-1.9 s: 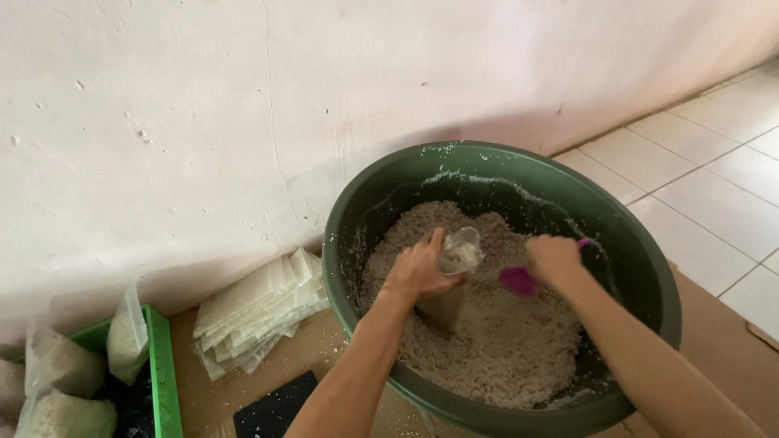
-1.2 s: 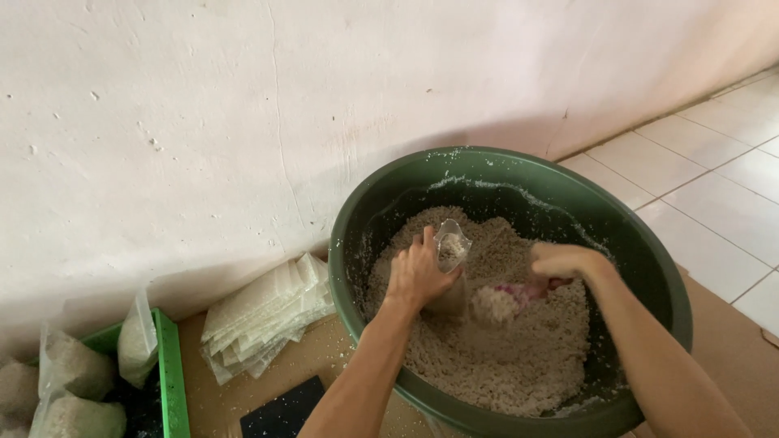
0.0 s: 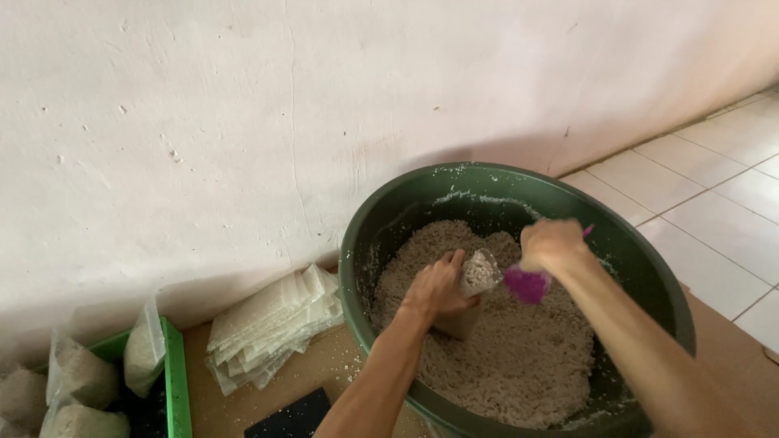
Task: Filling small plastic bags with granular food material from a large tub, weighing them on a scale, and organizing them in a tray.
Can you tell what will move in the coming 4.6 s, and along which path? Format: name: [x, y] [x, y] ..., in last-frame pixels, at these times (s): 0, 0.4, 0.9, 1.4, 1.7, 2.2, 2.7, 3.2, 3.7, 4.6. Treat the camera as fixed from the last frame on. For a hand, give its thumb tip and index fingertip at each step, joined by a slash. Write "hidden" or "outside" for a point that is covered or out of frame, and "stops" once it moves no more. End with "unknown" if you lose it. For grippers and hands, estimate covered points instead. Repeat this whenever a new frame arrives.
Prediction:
clear zip bag of white granules: [467, 292] [464, 262] [468, 232] [469, 219] [486, 233] [485, 233] [492, 225] [444, 310] [447, 303] [474, 231]
magenta plastic scoop: [531, 281] [515, 302] stops
left hand: [483, 304]/[463, 269] [474, 268]/[453, 245] [483, 265]/[442, 214] [472, 278]/[445, 222] [479, 285]/[458, 237] [474, 295]/[454, 241] [421, 255]/[426, 252] [416, 278]/[412, 282] [408, 267]/[403, 246] [467, 274]/[448, 235]
right hand: [533, 270]/[539, 263] [462, 315]/[457, 262] [461, 274]/[452, 235] [463, 274]/[468, 212] [470, 272]/[474, 225] [464, 263]/[492, 214] [472, 247]/[508, 206] [452, 342]/[432, 278] [449, 318]/[437, 272] [506, 267]/[499, 207]

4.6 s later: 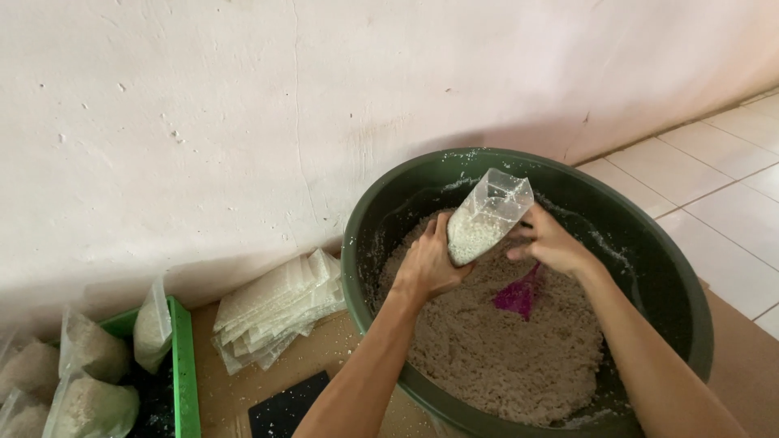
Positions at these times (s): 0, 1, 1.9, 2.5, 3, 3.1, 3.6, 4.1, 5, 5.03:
clear zip bag of white granules: [483, 221] [460, 210] [459, 204] [462, 211] [466, 224] [466, 223] [466, 221] [468, 220] [450, 206] [451, 206]
magenta plastic scoop: [519, 294] [528, 295] [490, 252] [498, 236] [541, 164] [536, 157] [516, 167] [513, 172] [472, 277] [469, 279]
left hand: [474, 266]/[456, 225] [463, 251]/[432, 214] [461, 246]/[430, 208] [461, 253]/[431, 218] [461, 267]/[433, 226] [461, 267]/[433, 226] [463, 261]/[437, 225] [470, 263]/[443, 227] [459, 245]/[424, 215] [458, 245]/[425, 216]
right hand: [516, 260]/[511, 197] [544, 284]/[558, 294] [513, 256]/[521, 259] [535, 236]/[540, 249] [572, 178]/[588, 209] [569, 174]/[581, 203] [548, 180]/[561, 185] [549, 177]/[560, 186] [490, 268]/[507, 270] [489, 270]/[505, 273]

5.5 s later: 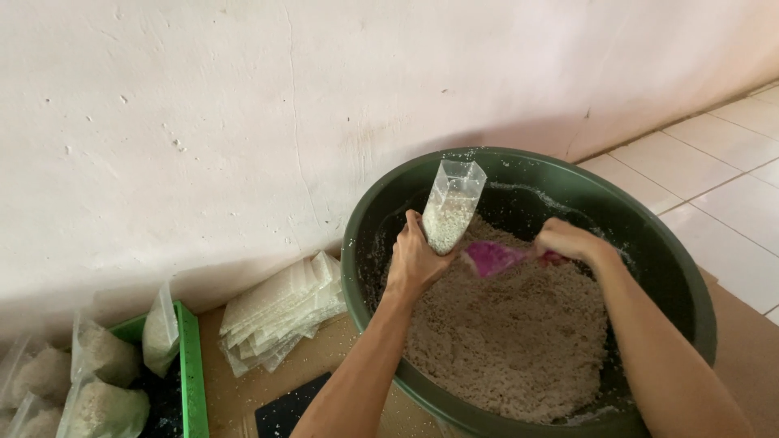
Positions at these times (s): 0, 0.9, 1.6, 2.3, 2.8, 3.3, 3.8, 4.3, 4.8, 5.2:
clear zip bag of white granules: [452, 211] [457, 218] [459, 206] [444, 206] [433, 260] [430, 257] [445, 228] [460, 220] [394, 253] [289, 383]
magenta plastic scoop: [498, 257] [509, 166] [474, 313] [486, 312] stops
left hand: [456, 251]/[423, 221] [455, 260]/[426, 225] [470, 244]/[433, 210] [445, 214]/[423, 202] [417, 217]/[415, 198] [405, 245]/[402, 238] [412, 214]/[417, 214] [411, 239]/[411, 224] [369, 321]/[354, 269] [294, 431]/[267, 388]
right hand: [535, 260]/[543, 265] [545, 192]/[550, 192] [482, 298]/[486, 296] [438, 266]/[440, 220] [435, 297]/[435, 256] [422, 286]/[428, 244] [428, 268]/[443, 206] [448, 245]/[465, 196] [377, 309]/[397, 214] [280, 431]/[287, 351]

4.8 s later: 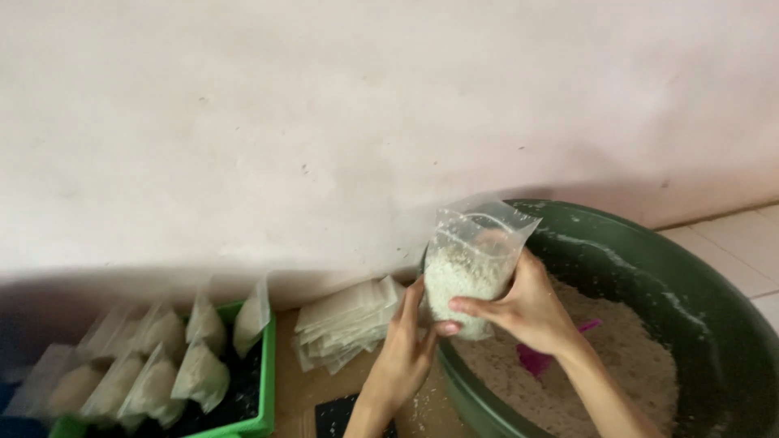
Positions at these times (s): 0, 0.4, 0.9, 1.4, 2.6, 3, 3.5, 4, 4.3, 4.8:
clear zip bag of white granules: [470, 270] [369, 365] [356, 426] [353, 426] outside [363, 413] [384, 417] [359, 421] [354, 423] [354, 428]
left hand: [442, 323]/[435, 278] [362, 411]/[343, 371] outside/[332, 436] outside/[328, 437] [358, 421]/[372, 433] [327, 409]/[352, 414] [333, 431]/[341, 425] outside/[338, 418] outside/[336, 423] outside
right hand: [453, 311]/[475, 240] [354, 403]/[366, 341] outside/[360, 408] outside/[364, 407] outside/[347, 424] outside/[365, 415] outside/[368, 426] outside/[354, 415] outside/[353, 408] outside/[370, 401]

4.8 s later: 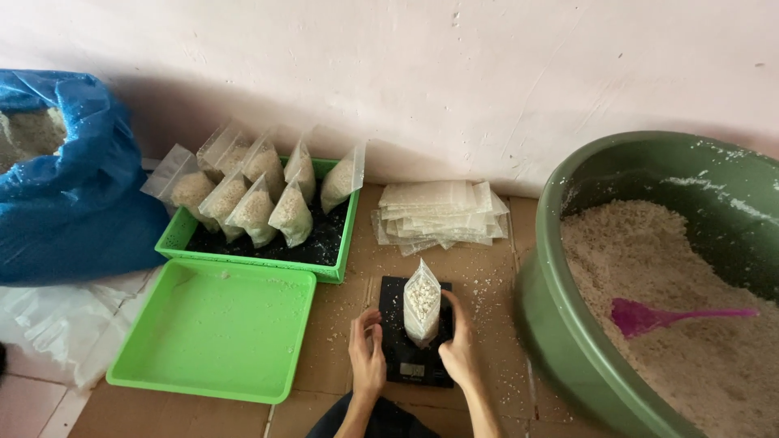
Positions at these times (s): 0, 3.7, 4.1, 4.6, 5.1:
magenta plastic scoop: [646, 318] [666, 260] [536, 254] [463, 267] [451, 273]
left hand: [376, 322]/[380, 311] [391, 337]/[380, 322] [441, 353]/[409, 287] [445, 346]/[424, 273] [445, 341]/[422, 272]
right hand: [452, 345]/[446, 293] [707, 273]/[727, 296] [592, 259]/[589, 281] [522, 264]/[495, 245] [506, 269]/[485, 252]

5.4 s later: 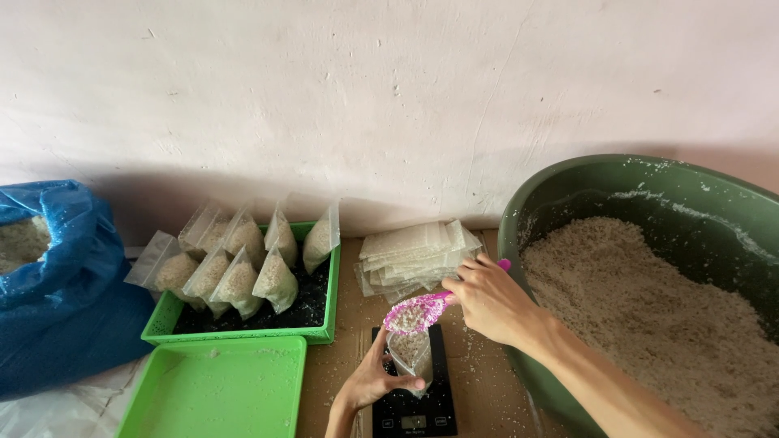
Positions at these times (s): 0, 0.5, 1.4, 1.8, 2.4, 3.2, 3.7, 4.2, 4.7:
magenta plastic scoop: [421, 311] [421, 308] [419, 311] [431, 294] [626, 329] stops
left hand: [425, 383]/[397, 315] [424, 383]/[403, 320] [416, 390]/[393, 323] [378, 368]/[380, 322] [373, 379]/[368, 365] [410, 375]/[390, 362] [382, 354]/[379, 351] stops
right hand: [468, 298]/[451, 289] [465, 295]/[447, 285] [465, 297]/[447, 290] [466, 282]/[461, 279] [627, 265]/[619, 250] [419, 324]/[397, 307] [425, 336]/[425, 333] [434, 343]/[433, 345] [431, 346]/[431, 338]

